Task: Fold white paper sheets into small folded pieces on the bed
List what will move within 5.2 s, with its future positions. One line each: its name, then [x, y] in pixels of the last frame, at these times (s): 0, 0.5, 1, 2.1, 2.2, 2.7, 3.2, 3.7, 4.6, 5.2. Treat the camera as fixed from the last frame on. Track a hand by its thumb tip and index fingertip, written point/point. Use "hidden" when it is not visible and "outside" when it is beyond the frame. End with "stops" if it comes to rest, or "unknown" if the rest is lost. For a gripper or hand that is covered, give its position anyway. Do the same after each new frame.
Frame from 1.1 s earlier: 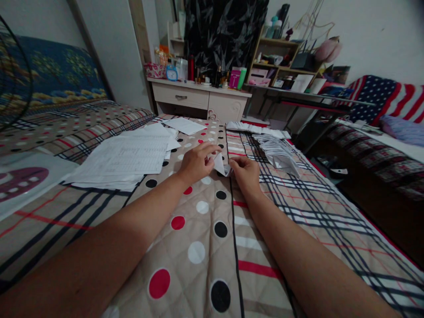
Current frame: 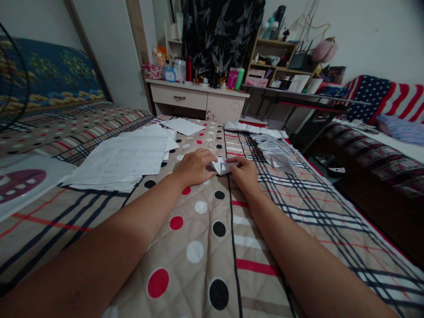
left hand: [216, 173]/[217, 163] [216, 175]/[221, 167] [217, 176]/[219, 166] [221, 173]/[223, 172] [221, 174]/[222, 173] [217, 169]/[216, 171] [214, 166]/[211, 165] [216, 168]/[217, 161] [219, 163]/[216, 161] [225, 162]/[218, 158]
right hand: [232, 168]/[226, 162] [224, 174]/[219, 159] [223, 169]/[222, 166] [228, 168]/[225, 171] [228, 168]/[225, 172] [217, 166]/[222, 170] [222, 169]/[228, 170] [223, 168]/[227, 170] [221, 166]/[228, 158] [225, 160]/[238, 161]

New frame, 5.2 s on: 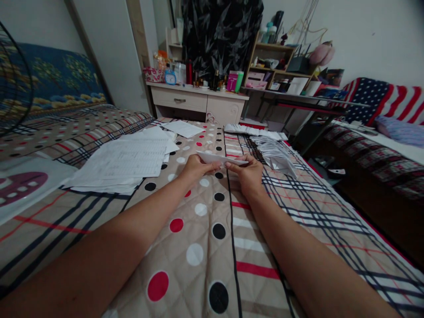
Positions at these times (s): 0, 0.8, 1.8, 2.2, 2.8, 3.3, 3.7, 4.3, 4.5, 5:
small folded white paper piece: [222, 160] [217, 152] [226, 153] [226, 156] [226, 157] [222, 157] [224, 159] [221, 157] [218, 156] [217, 157]
left hand: [224, 164]/[218, 160] [217, 155]/[214, 156] [217, 153]/[219, 158] [221, 155]/[221, 160] [222, 156]/[218, 165] [219, 156]/[216, 164] [224, 160]/[220, 163] [212, 150]/[211, 167] [206, 145]/[209, 164] [210, 152]/[209, 157]
right hand: [225, 162]/[238, 163] [223, 158]/[222, 163] [226, 158]/[223, 163] [221, 163]/[223, 165] [230, 163]/[226, 164] [230, 155]/[230, 165] [228, 158]/[229, 164] [229, 156]/[226, 171] [226, 159]/[226, 169] [224, 162]/[223, 157]

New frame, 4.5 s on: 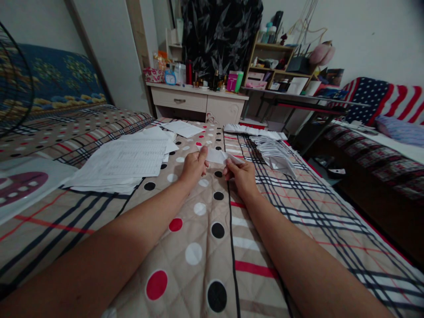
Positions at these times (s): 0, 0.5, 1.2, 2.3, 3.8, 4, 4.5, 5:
small folded white paper piece: [217, 156] [216, 157] [221, 152] [234, 169] [279, 164] [277, 164] hidden hidden
left hand: [205, 145]/[208, 164] [210, 152]/[208, 157] [206, 154]/[203, 151] [212, 150]/[214, 153] [224, 170]/[225, 167] [224, 171]/[224, 168] [221, 172]/[223, 170] [210, 167]/[212, 162]
right hand: [225, 159]/[225, 169] [223, 162]/[222, 157] [236, 161]/[240, 159] [243, 159]/[248, 165] [294, 170]/[293, 169] [293, 169]/[292, 163] [272, 166]/[274, 169] [227, 173]/[226, 173]

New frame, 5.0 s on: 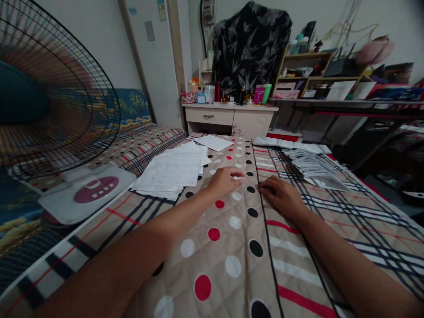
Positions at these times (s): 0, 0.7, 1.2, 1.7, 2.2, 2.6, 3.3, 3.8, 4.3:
white printed paper sheet: [178, 170] [178, 170] [178, 170] [178, 170] [178, 170] [178, 170] [178, 170] [187, 168] [273, 193]
left hand: [242, 181]/[244, 176] [189, 185]/[190, 171] [188, 186]/[189, 176] [185, 186]/[186, 177] [186, 186]/[185, 187] [183, 180]/[181, 181] [187, 190]/[187, 182] [186, 185]/[185, 186] [253, 222]/[258, 225]

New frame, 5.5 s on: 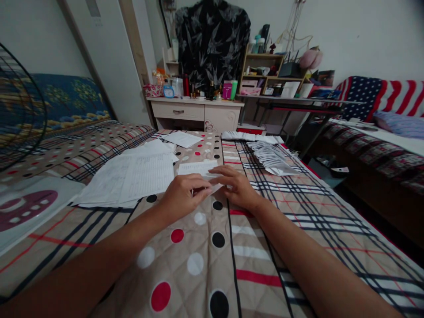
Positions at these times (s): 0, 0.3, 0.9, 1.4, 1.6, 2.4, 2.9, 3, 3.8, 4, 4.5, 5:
white printed paper sheet: [199, 172] [206, 160] [210, 174] [212, 172] [213, 170] [206, 179] [207, 180] [207, 180] [206, 181] [206, 181] [206, 184] [208, 181]
left hand: [210, 188]/[211, 189] [182, 165]/[182, 155] [195, 186]/[192, 189] [199, 183]/[195, 187] [198, 183]/[196, 185] [194, 177]/[193, 177] [194, 176]/[192, 176] [194, 176]/[191, 177] [194, 174]/[191, 174] [195, 176]/[192, 177] stops
right hand: [222, 187]/[209, 181] [232, 169]/[227, 164] [224, 177]/[230, 186] [226, 170]/[227, 170] [227, 169]/[227, 169] [218, 181]/[224, 183] [219, 176]/[223, 178] [218, 176]/[225, 179] [219, 174]/[225, 176] [220, 173]/[225, 175] [221, 173]/[232, 174] [224, 172]/[233, 169]

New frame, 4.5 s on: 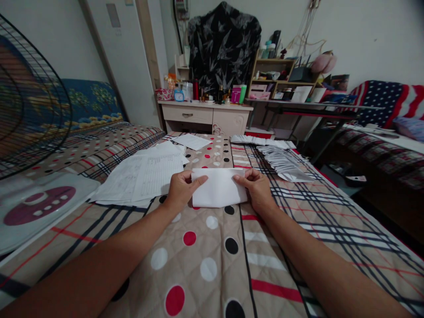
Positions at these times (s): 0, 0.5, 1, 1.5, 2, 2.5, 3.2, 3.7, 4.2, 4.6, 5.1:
white printed paper sheet: [219, 187] [220, 184] [219, 183] [218, 184] [218, 184] [218, 184] [220, 187] [220, 190] [220, 197] stops
left hand: [208, 178]/[202, 181] [205, 177]/[203, 180] [201, 174]/[199, 177] [200, 173]/[196, 177] [200, 173]/[195, 178] [200, 173]/[196, 178] [203, 175]/[195, 179] [201, 174]/[194, 170] [200, 185]/[204, 184] [201, 188]/[205, 187] [204, 192]/[212, 192]
right hand: [234, 177]/[245, 178] [237, 176]/[246, 173] [237, 175]/[243, 177] [236, 175]/[240, 178] [237, 174]/[241, 179] [238, 174]/[242, 180] [237, 174]/[244, 182] [236, 176]/[245, 183] [234, 187]/[238, 190] [234, 188]/[238, 190] [237, 185]/[239, 187]

